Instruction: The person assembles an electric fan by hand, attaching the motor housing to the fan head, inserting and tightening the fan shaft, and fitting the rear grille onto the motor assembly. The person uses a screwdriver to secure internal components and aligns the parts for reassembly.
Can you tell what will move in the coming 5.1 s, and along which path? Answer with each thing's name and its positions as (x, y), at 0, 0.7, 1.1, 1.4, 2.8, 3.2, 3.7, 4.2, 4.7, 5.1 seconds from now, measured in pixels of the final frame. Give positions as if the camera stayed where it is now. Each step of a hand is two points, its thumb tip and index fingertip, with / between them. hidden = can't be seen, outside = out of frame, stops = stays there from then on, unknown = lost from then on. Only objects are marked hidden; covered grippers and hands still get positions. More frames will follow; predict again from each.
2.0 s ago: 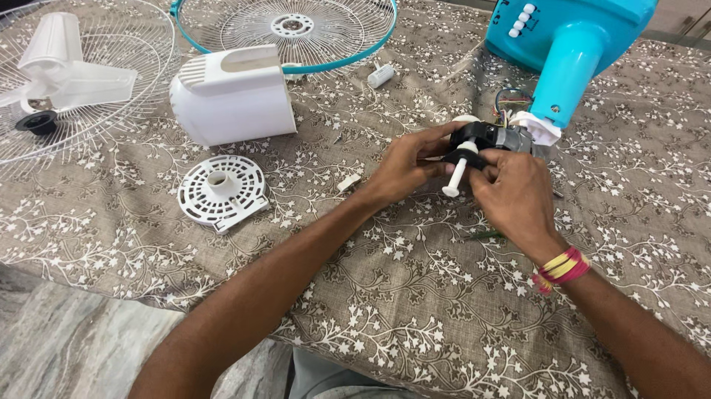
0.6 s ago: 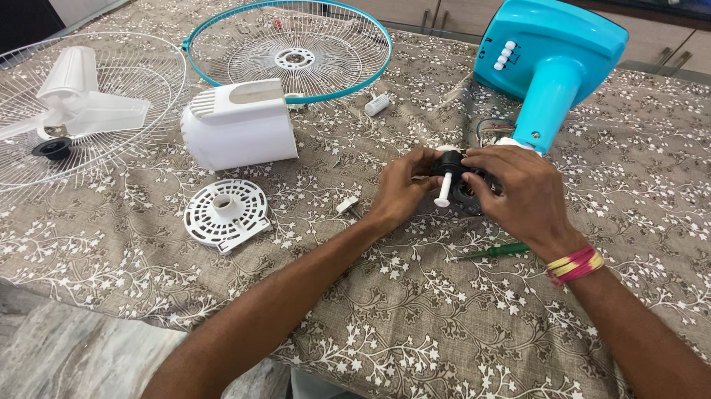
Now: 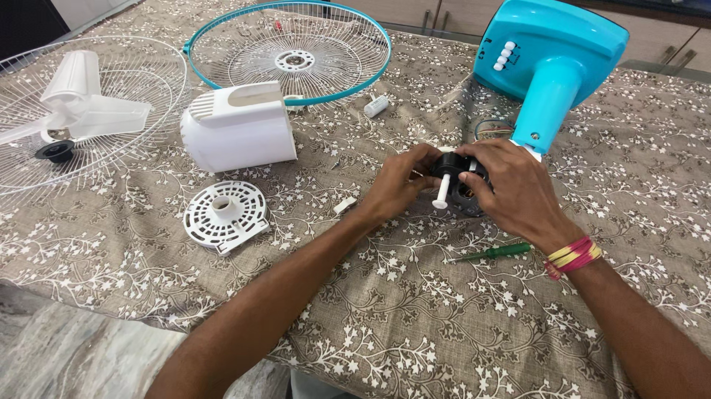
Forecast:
small metal screw: (336, 164) (336, 164) (336, 164) (336, 164) hidden hidden hidden (418, 156) hidden hidden
left hand: (438, 182)/(443, 162) (429, 184)/(437, 163) (426, 183)/(433, 165) (433, 176)/(432, 167) (323, 153)/(328, 157) (329, 160)/(330, 154) (328, 164)/(331, 158) (408, 157)/(410, 156) (451, 187)/(452, 181) (442, 180)/(452, 180)

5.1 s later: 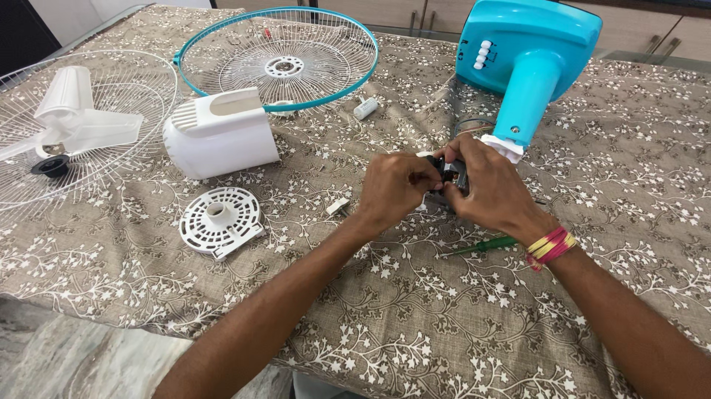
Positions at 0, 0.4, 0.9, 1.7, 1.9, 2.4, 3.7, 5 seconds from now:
teal fan body with motor: (527, 98) (527, 98) (527, 98) (527, 98) (530, 99) (524, 97) (527, 101) (490, 92)
black gearbox with white knob shaft: (433, 166) (436, 166) (432, 168) (428, 170) (430, 170) (445, 176) (458, 179) (485, 175)
green screwdriver: (480, 246) (480, 246) (480, 246) (480, 246) (480, 246) (480, 246) (514, 227) (531, 213)
left hand: (429, 177)/(438, 177) (427, 176)/(435, 184) (442, 177)/(427, 162) (416, 177)/(428, 154) (419, 173)/(434, 152) (429, 180)/(454, 155) (446, 185)/(466, 161) (472, 185)/(480, 157)
right hand: (447, 186)/(454, 155) (447, 187)/(458, 160) (446, 184)/(455, 152) (442, 185)/(451, 162) (441, 178)/(450, 161) (463, 190)/(476, 175) (517, 233)/(534, 228) (527, 220)/(544, 227)

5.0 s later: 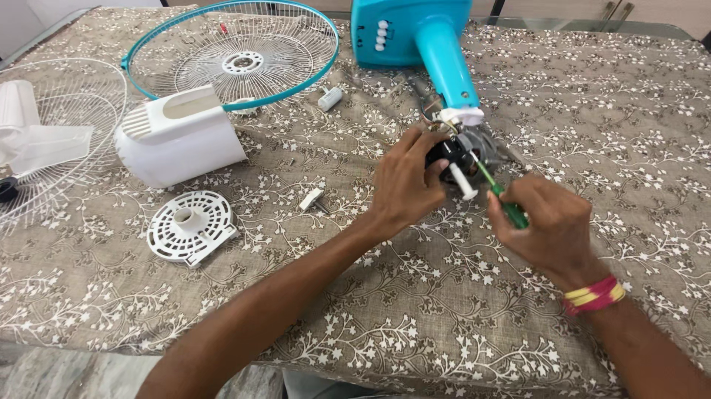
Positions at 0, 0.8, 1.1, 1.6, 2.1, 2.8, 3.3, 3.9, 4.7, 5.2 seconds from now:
left hand: (438, 167)/(443, 139) (448, 164)/(449, 136) stops
right hand: (493, 197)/(510, 201) (496, 196)/(515, 202) (494, 197)/(512, 201) (495, 198)/(512, 205) (495, 199)/(513, 202) (501, 186)/(510, 191) (493, 185)/(487, 190) (503, 178)/(498, 165) (497, 178)/(497, 169) (494, 182)/(495, 174)

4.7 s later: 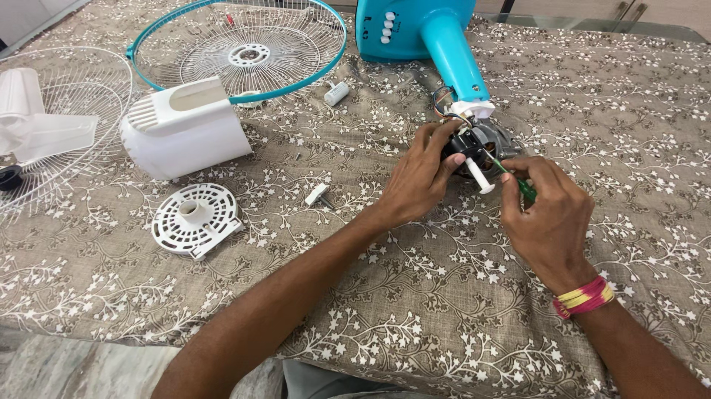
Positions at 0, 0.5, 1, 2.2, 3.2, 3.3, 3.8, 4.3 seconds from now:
green screwdriver: (509, 175) (504, 176) (497, 182) (497, 177) (486, 166) (486, 166) (489, 172) (487, 172)
left hand: (461, 156)/(455, 121) (459, 156)/(459, 127) (458, 155)/(460, 131) (454, 155)/(457, 130) (451, 155)/(455, 132) (450, 154)/(455, 132) stops
right hand: (506, 175)/(507, 166) (503, 179)/(505, 171) (506, 174)/(493, 172) (504, 169)/(490, 175) (494, 167)/(488, 171) (494, 166)/(481, 170) (494, 174)/(491, 168) (485, 170)/(487, 165)

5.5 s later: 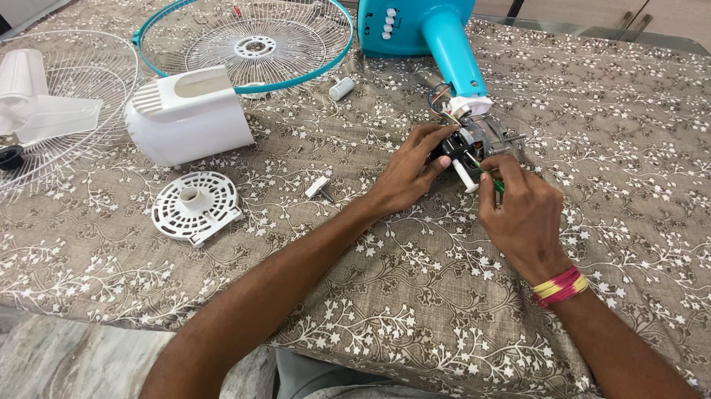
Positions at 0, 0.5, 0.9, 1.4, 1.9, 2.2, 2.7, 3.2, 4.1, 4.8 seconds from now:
green screwdriver: (488, 175) (484, 171) (480, 172) (485, 175) (484, 172) (482, 171) (491, 177) (491, 182) (492, 182) (473, 170)
left hand: (449, 158)/(453, 128) (450, 167)/(457, 127) (447, 167)/(456, 129) (449, 168)/(456, 129) (451, 169)/(458, 129) (451, 167)/(458, 128) (449, 166)/(449, 122) (440, 176)/(443, 136) stops

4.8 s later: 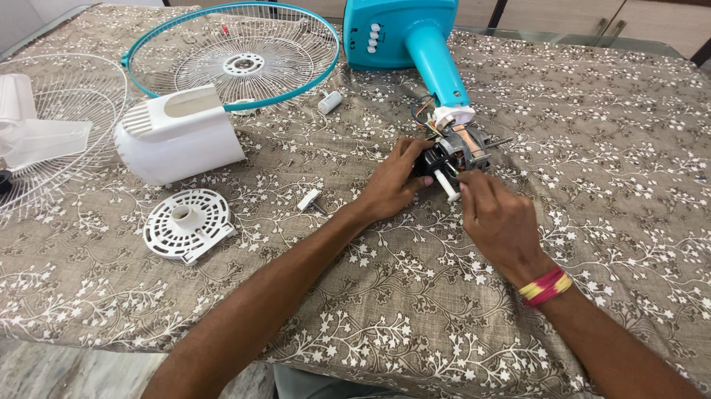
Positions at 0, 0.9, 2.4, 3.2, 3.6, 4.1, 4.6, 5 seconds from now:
green screwdriver: (459, 176) (463, 183) (463, 180) (467, 189) (466, 190) (463, 197) (459, 192) (456, 195)
left hand: (431, 181)/(432, 145) (432, 182)/(434, 146) (425, 190)/(429, 146) (420, 195)/(428, 146) (403, 195)/(409, 131) (417, 181)/(421, 141) (399, 177)/(400, 127) (293, 157)/(286, 154)
right hand: (465, 187)/(464, 180) (464, 190)/(465, 184) (465, 184)/(463, 176) (464, 184)/(464, 183) (457, 191)/(462, 185) (446, 200)/(454, 186) stops

